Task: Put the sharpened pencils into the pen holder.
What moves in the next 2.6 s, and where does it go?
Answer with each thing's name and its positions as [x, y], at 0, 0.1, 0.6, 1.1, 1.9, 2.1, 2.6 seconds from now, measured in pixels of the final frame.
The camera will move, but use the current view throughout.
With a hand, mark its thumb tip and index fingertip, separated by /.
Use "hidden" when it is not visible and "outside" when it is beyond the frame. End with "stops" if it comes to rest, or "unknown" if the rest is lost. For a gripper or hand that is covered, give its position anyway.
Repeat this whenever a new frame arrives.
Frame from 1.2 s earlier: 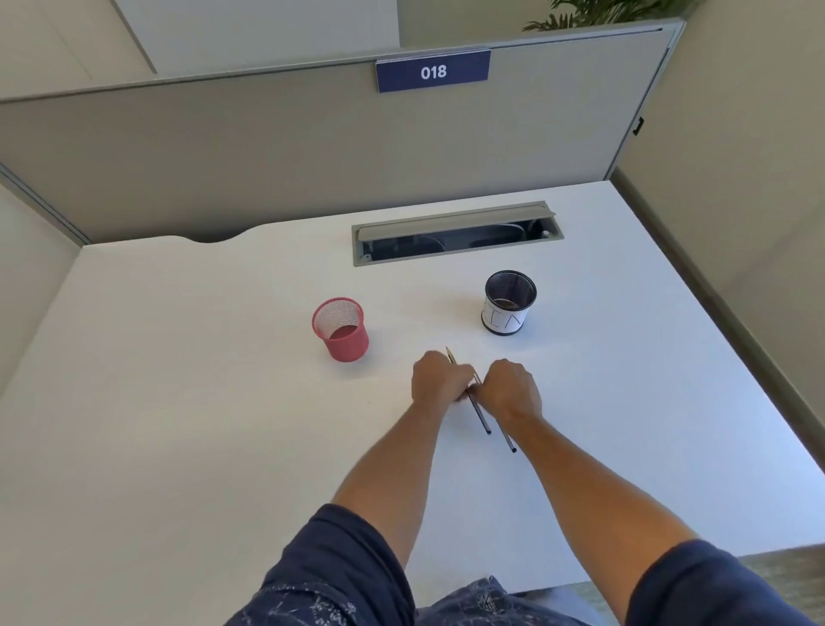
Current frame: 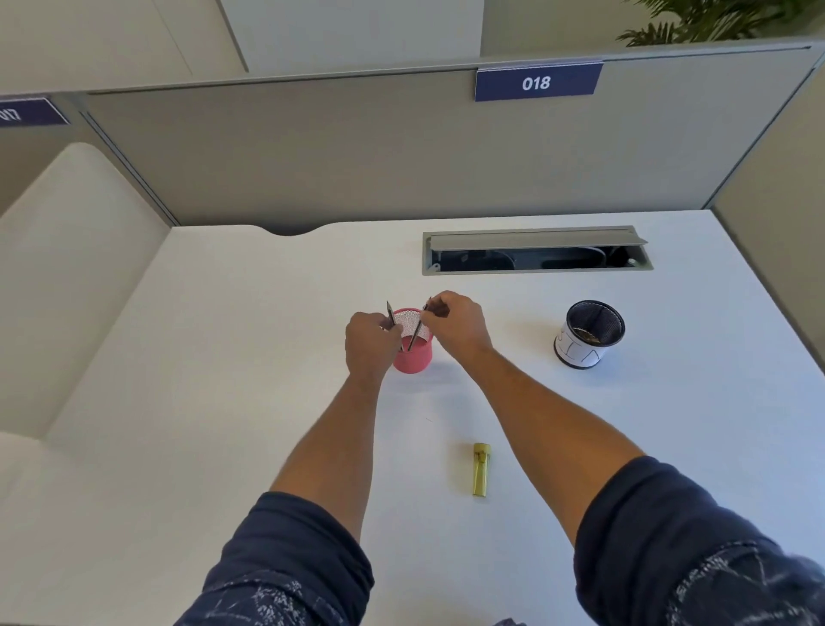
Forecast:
dark sharpened pencil: hidden hidden hidden hidden [499, 320] [445, 301] [430, 329]
left hand: [397, 330]/[392, 333] [398, 333]/[392, 334] [427, 337]/[404, 329] [430, 344]/[401, 336] stops
right hand: [428, 317]/[427, 313] [428, 320]/[428, 317] [429, 318]/[431, 323] [552, 398]/[567, 387] [504, 327]/[503, 320] [458, 283]/[459, 276] [433, 326]/[432, 329]

